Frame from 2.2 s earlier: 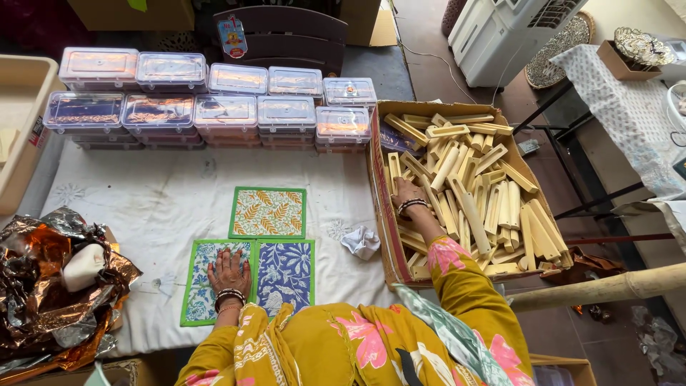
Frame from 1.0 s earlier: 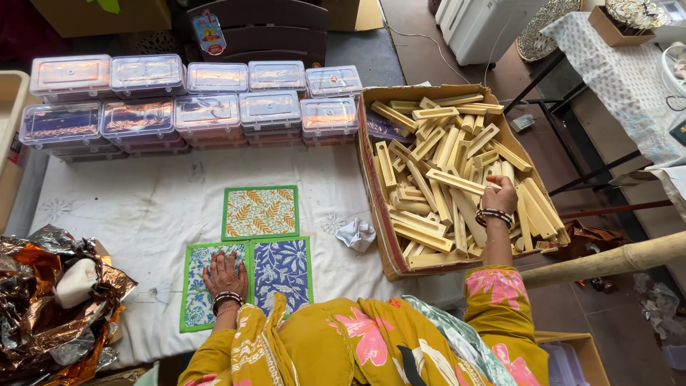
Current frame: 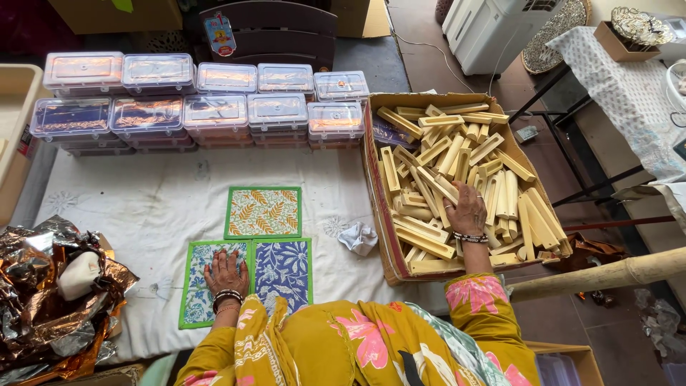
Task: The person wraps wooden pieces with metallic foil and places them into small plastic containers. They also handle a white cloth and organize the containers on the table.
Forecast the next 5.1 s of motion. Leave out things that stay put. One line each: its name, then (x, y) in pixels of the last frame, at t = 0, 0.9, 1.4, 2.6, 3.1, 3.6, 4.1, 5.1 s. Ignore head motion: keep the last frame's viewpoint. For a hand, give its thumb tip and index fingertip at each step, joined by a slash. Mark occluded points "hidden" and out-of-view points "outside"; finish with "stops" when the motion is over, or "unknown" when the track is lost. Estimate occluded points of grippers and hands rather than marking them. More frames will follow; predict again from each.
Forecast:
grooved half-round wooden piece: (439, 184) (281, 210) (217, 232) (214, 227) (233, 227) (218, 245) (223, 215) (211, 229)
grooved half-round wooden piece: hidden (318, 200) (281, 209) (273, 209) stops
small white cloth: (359, 239) (359, 239) (359, 239) (342, 248) (327, 231) (300, 219) (287, 234) (318, 231)
left hand: (242, 262)/(235, 250) (241, 261)/(234, 246) (239, 268)/(236, 251) (262, 244)/(263, 228) (272, 234)/(276, 240) (279, 242)/(284, 251) (277, 249)/(277, 236) (262, 240)/(259, 228)
right hand: (444, 200)/(454, 182) (337, 204)/(333, 194) (302, 218)/(299, 202) (336, 254)/(343, 238) (324, 239)/(327, 232) (301, 217)/(305, 222) (288, 220)/(292, 219) (305, 240)/(320, 234)

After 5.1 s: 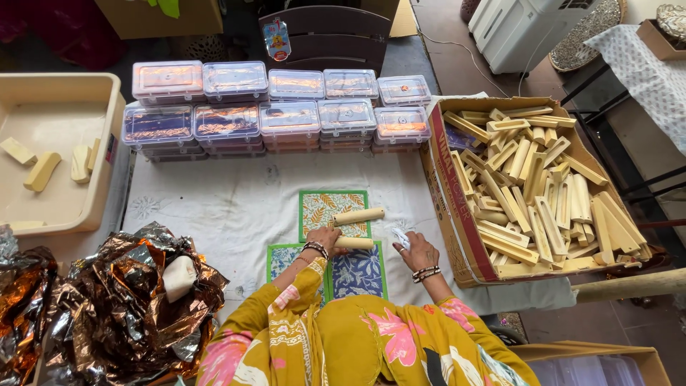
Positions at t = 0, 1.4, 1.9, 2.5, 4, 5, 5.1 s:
grooved half-round wooden piece: (353, 243) (350, 254) (350, 254) (350, 254) (350, 254) (361, 269) (366, 267)
grooved half-round wooden piece: (358, 217) (359, 234) (359, 232) (369, 252) (333, 225) stops
small white cloth: (401, 238) (395, 257) (397, 258) (391, 241) (400, 245) (364, 254) (380, 248)
left hand: (345, 248)/(339, 236) (337, 236)/(340, 225) (345, 238)/(341, 229) (366, 249)/(367, 256) (327, 239)/(321, 230) (365, 277)/(367, 269) (365, 279)/(367, 266)
right hand: (391, 248)/(402, 240) (393, 263)/(397, 246) (403, 264)/(402, 252) (390, 229)/(388, 229) (392, 250)/(406, 237) (369, 251)/(368, 248) (382, 243)/(382, 245)

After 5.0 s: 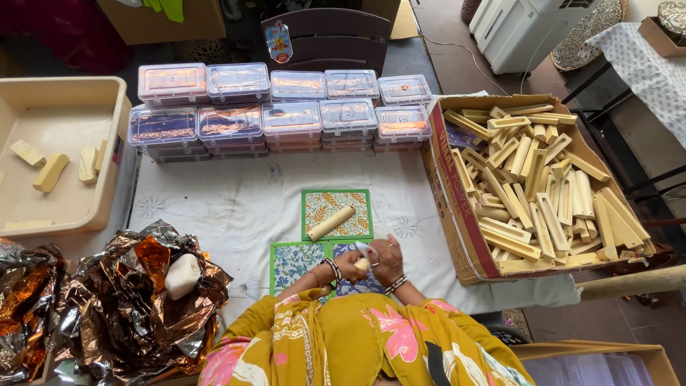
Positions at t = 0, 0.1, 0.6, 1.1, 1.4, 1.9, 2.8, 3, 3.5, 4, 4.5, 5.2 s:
grooved half-round wooden piece: (361, 264) (366, 261) (371, 232) (359, 255) (352, 246) stops
grooved half-round wooden piece: (331, 222) (331, 222) (331, 222) (331, 222) (331, 222) (332, 223) (375, 231) (372, 229) (350, 252) (347, 228) (350, 239) (353, 243)
small white cloth: (366, 251) (381, 245) (372, 252) (371, 253) (406, 240) (402, 250) (407, 227) (386, 243) (359, 254) (398, 236) (414, 235) (415, 241)
left hand: (367, 275)/(369, 267) (368, 277)/(370, 264) (372, 270)/(369, 253) (353, 260)/(355, 238) (338, 247)/(336, 233) (321, 237)/(311, 224) (357, 235)/(358, 238) (364, 241)/(359, 235) (344, 253)/(353, 228) (336, 241)/(329, 234) (340, 257)/(335, 238) (350, 262)/(339, 252)
right hand: (370, 248)/(370, 246) (384, 240)/(384, 242) (370, 234)/(371, 233) (367, 267)/(367, 253) (398, 249)/(404, 238) (403, 260)/(401, 248) (406, 223)/(407, 227) (395, 224)/(388, 223) (357, 258)/(354, 247) (392, 242)/(395, 233) (407, 248)/(417, 229) (370, 251)/(375, 230)

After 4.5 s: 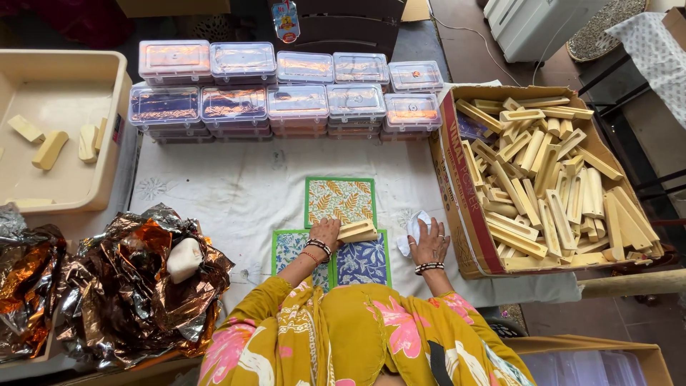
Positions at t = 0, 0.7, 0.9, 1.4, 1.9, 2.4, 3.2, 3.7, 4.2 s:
grooved half-round wooden piece: (357, 236) (359, 239) (366, 239) (404, 187) (365, 209) (357, 214) (359, 232) (349, 239) (349, 240)
grooved half-round wooden piece: (353, 227) (356, 232) (359, 232) (321, 181) (352, 192) (350, 206) (355, 226) (346, 233) (348, 235)
left hand: (342, 244)/(337, 226) (352, 250)/(341, 240) (353, 248)/(345, 244) (329, 193)/(333, 194) (352, 207)/(356, 204) (353, 201)/(358, 200) (367, 235)/(362, 223) (338, 231)/(331, 216) (336, 245)/(335, 229)
right hand: (409, 238)/(420, 219) (372, 240)/(378, 219) (375, 239)/(378, 228) (406, 201)/(410, 199) (366, 221)/(371, 206) (357, 226)/(359, 210) (361, 244)/(360, 226) stops

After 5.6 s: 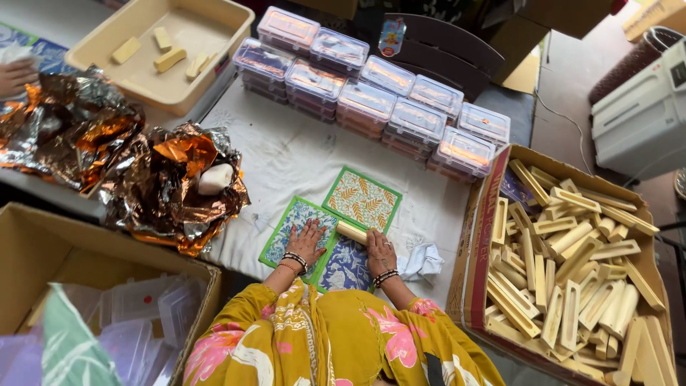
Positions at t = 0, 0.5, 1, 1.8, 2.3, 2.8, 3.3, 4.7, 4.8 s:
grooved half-round wooden piece: (353, 234) (352, 234) (352, 235) (352, 234) (351, 232) (354, 233) (357, 225) (369, 211) (363, 207)
grooved half-round wooden piece: (354, 231) (352, 231) (353, 232) (353, 231) (353, 229) (356, 230) (359, 222) (372, 209) (365, 204)
copper and silver foil sheet: (188, 153) (188, 153) (191, 150) (198, 145) (298, 166) (323, 190) (348, 201) (353, 204) (356, 205)
left hand: (324, 249)/(325, 226) (283, 224)/(280, 215) (195, 163)/(173, 161) (178, 143)/(159, 123) (310, 180)/(315, 179) (317, 211)/(322, 212) (344, 239)/(345, 233) (336, 227)/(340, 213) (335, 227)/(340, 213)
right hand: (374, 249)/(369, 229) (371, 245)/(368, 229) (369, 246)/(368, 230) (370, 247)/(368, 229) (370, 247)/(369, 228) (372, 247)/(371, 231) (369, 241)/(374, 225) (375, 232)/(383, 217) (370, 226)/(378, 211)

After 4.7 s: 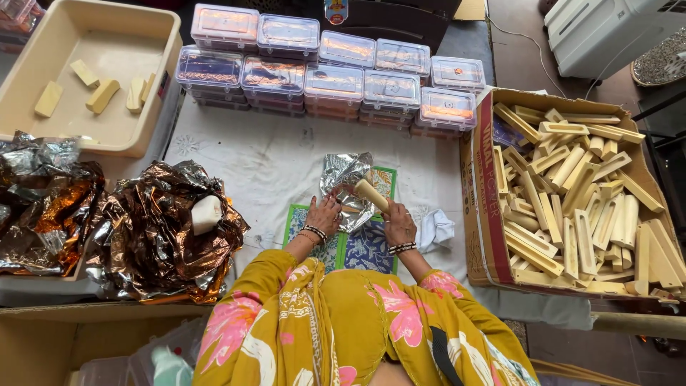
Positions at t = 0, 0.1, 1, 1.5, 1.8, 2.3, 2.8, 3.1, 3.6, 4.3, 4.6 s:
grooved half-round wooden piece: (372, 196) (366, 195) (356, 202) (373, 184) (339, 198) (335, 217) (339, 218) (342, 217) hidden hidden hidden
grooved half-round wooden piece: (374, 193) (367, 191) (358, 199) (375, 181) (341, 193) (335, 213) (338, 215) (341, 214) hidden hidden hidden
left hand: (340, 220)/(340, 205) (340, 221)/(340, 205) (328, 221)/(342, 213) (352, 238)/(361, 221) (352, 243)/(358, 226) (329, 239)/(330, 228) (332, 235)/(331, 222) (329, 224)/(329, 218) (327, 206)/(326, 204) (321, 205)/(317, 197) (332, 215)/(339, 207)
right hand: (384, 215)/(387, 198) (379, 211)/(382, 194) (371, 215)/(371, 202) (381, 203)/(386, 187) (357, 207)/(357, 192) (352, 224)/(349, 209) (354, 221)/(345, 210) (353, 221)/(347, 208) (348, 221)/(353, 203) (355, 216)/(354, 208) (356, 214)/(355, 205)

